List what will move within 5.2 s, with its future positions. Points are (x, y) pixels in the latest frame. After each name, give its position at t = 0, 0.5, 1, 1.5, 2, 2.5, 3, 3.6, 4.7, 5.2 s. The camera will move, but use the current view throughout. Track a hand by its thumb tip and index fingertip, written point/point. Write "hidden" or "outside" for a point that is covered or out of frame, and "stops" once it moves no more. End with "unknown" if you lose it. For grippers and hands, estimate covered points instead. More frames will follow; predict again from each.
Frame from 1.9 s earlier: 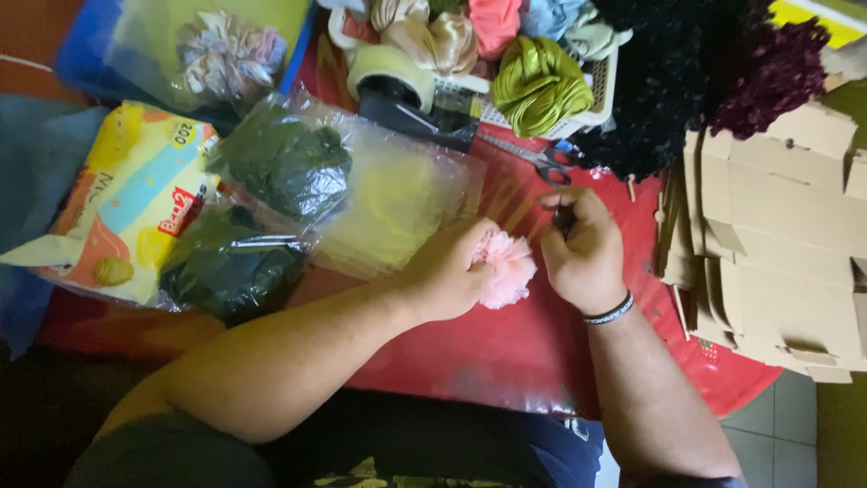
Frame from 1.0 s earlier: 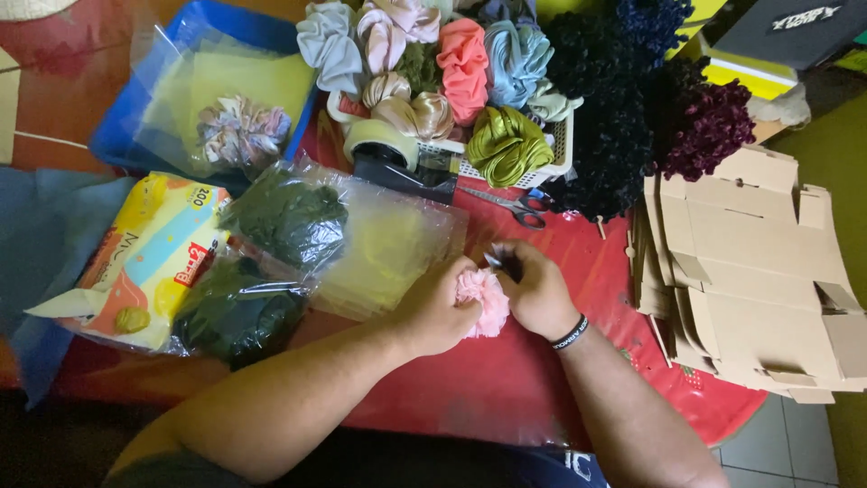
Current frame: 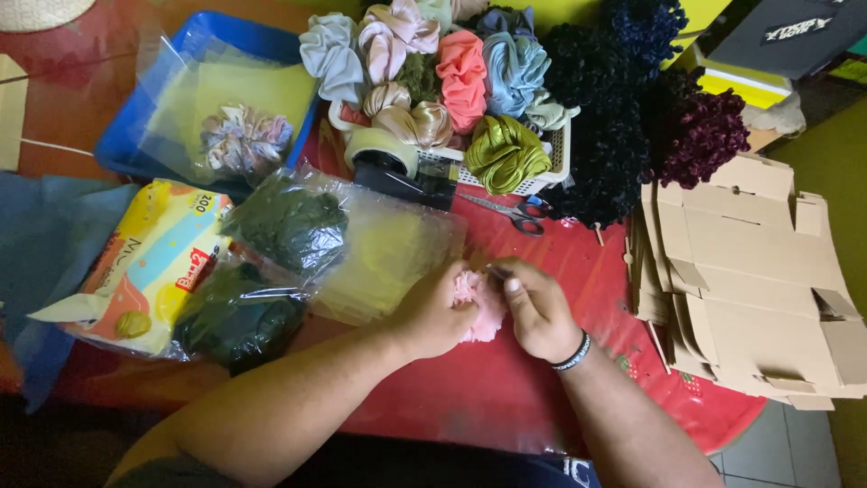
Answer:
left hand: (473, 304)/(474, 281) (491, 309)/(486, 290) (475, 305)/(475, 278) (471, 292)/(466, 259) (479, 309)/(486, 268) (484, 311)/(484, 299) (474, 309)/(481, 263) (485, 302)/(484, 308) (488, 303)/(487, 305) (479, 287)/(478, 285)
right hand: (516, 271)/(488, 267) (484, 284)/(477, 269) (490, 275)/(484, 269) (487, 290)/(491, 275) (509, 287)/(482, 265) (503, 281)/(489, 275) (510, 273)/(494, 284) (502, 276)/(493, 295) (500, 275)/(493, 289) (499, 271)/(496, 285)

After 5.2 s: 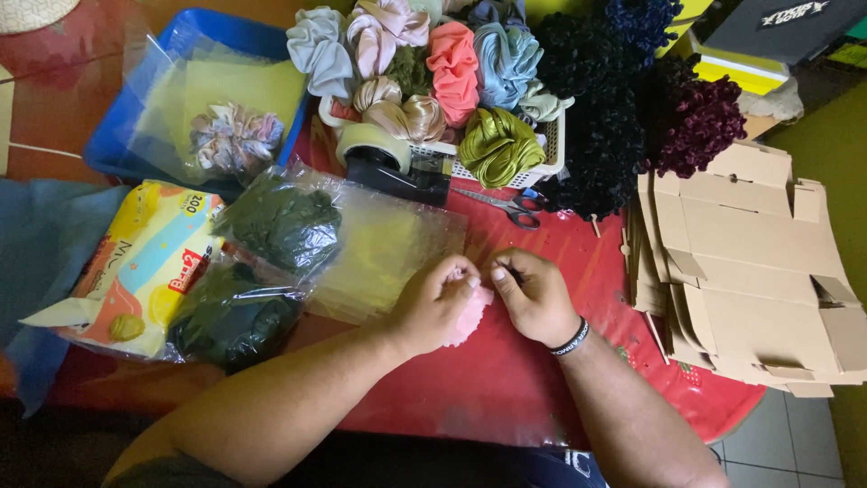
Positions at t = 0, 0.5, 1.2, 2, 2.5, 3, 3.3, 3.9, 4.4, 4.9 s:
pink ruffled scrunchie: (469, 309) (470, 314) (471, 319) (473, 321) stops
small black thread snips: (508, 271) (504, 274) (502, 278) (500, 280) (498, 280) (497, 281) stops
left hand: (475, 281)/(474, 279) (482, 291)/(478, 289) (485, 291)/(486, 292) (481, 289)/(485, 290) (485, 290)/(488, 290) (487, 305)/(482, 304) (487, 302)/(480, 303) (489, 304)/(481, 302) (487, 314)/(477, 305) (487, 315)/(478, 309)
right hand: (495, 265)/(492, 279) (490, 271)/(484, 274) (484, 278)/(483, 276) (480, 278)/(481, 276) (477, 281)/(478, 278) (476, 283)/(476, 276) (476, 285)/(474, 277) stops

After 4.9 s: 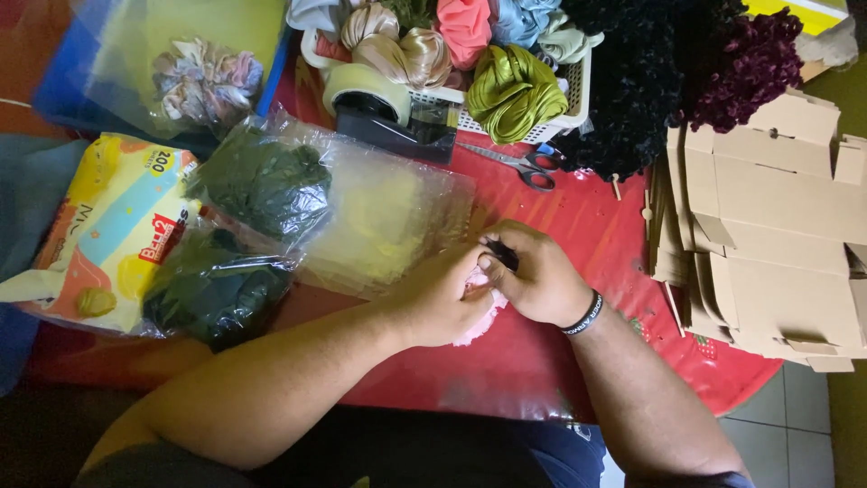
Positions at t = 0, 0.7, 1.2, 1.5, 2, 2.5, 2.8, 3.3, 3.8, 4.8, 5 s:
left hand: (494, 288)/(485, 281) (493, 302)/(487, 279) (493, 305)/(488, 278) stops
right hand: (480, 259)/(482, 250) (478, 261)/(474, 248) (476, 261)/(467, 248) stops

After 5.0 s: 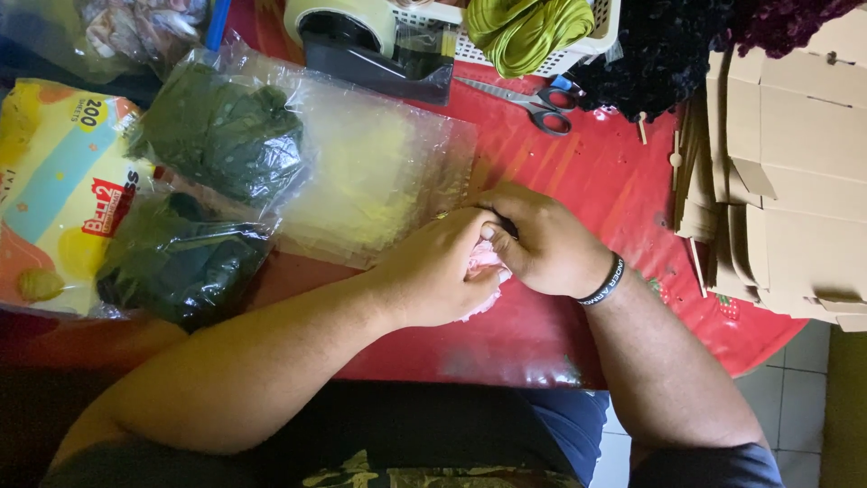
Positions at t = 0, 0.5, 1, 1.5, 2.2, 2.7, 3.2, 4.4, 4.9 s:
small black thread snips: (505, 225) (504, 224) (504, 225) (506, 227) (507, 225) hidden hidden (511, 221) (527, 197)
left hand: (499, 276)/(497, 236) (499, 276)/(496, 233) (498, 274)/(496, 233) (498, 274)/(496, 234) (502, 277)/(495, 242) (505, 276)/(491, 235) (502, 271)/(497, 232) (495, 265)/(504, 231) (485, 240)/(490, 197)
right hand: (482, 225)/(465, 205) (482, 227)/(467, 208) (481, 227)/(465, 207) (481, 226)/(467, 208) (480, 228)/(479, 218) unknown

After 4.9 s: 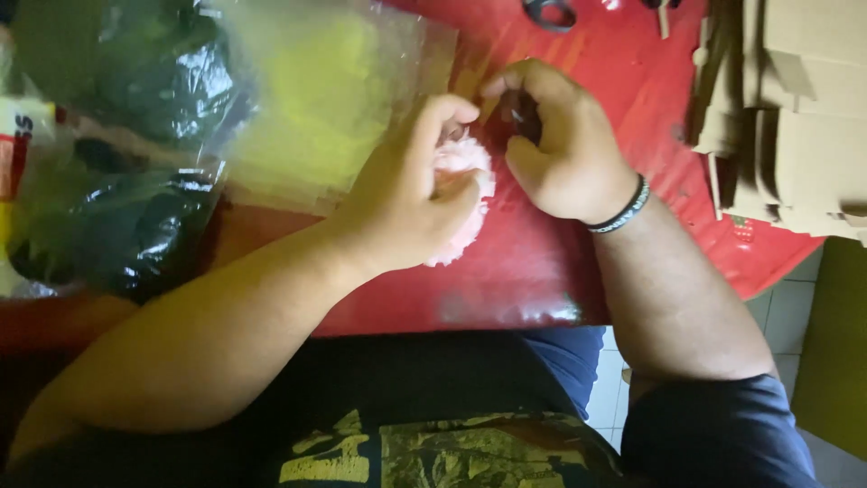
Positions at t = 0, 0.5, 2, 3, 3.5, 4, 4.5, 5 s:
pink ruffled scrunchie: (463, 187) (450, 179) (451, 140) (450, 159) stops
small black thread snips: (522, 117) (536, 95) (523, 108) (525, 140) (522, 152) stops
left hand: (472, 173)/(475, 119) (446, 123)/(440, 102) (436, 150)/(452, 107) (452, 158)/(459, 97) (449, 166)/(459, 101) stops
right hand: (531, 140)/(490, 101) (509, 89)/(496, 97) (532, 122)/(495, 62) (488, 142)/(485, 95) (488, 146)/(480, 120) (491, 143)/(480, 128) (490, 141)/(480, 133) (492, 142)/(486, 128)

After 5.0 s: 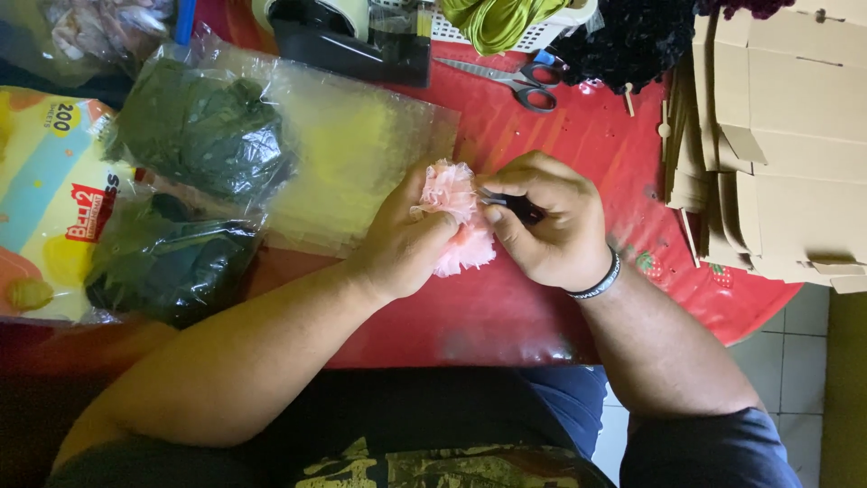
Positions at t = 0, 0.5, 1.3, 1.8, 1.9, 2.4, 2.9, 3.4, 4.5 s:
small black thread snips: (513, 205) (511, 208) (531, 196) (522, 206) (519, 209) (516, 210) (514, 212) (516, 211) (522, 206)
left hand: (455, 223)/(460, 172) (455, 225)/(461, 171) (448, 217)/(463, 163) (437, 219)/(460, 180) (438, 219)/(460, 182) (437, 222)/(458, 182) (435, 226)/(459, 187) (438, 225)/(461, 184) (442, 226)/(464, 186)
right hand: (487, 201)/(482, 190) (484, 202)/(480, 195) (505, 196)/(505, 181) (493, 207)/(493, 192) (491, 209)/(491, 195) (490, 207)/(489, 197) (485, 211)/(483, 199) (491, 206)/(488, 198) (492, 205)/(496, 196)

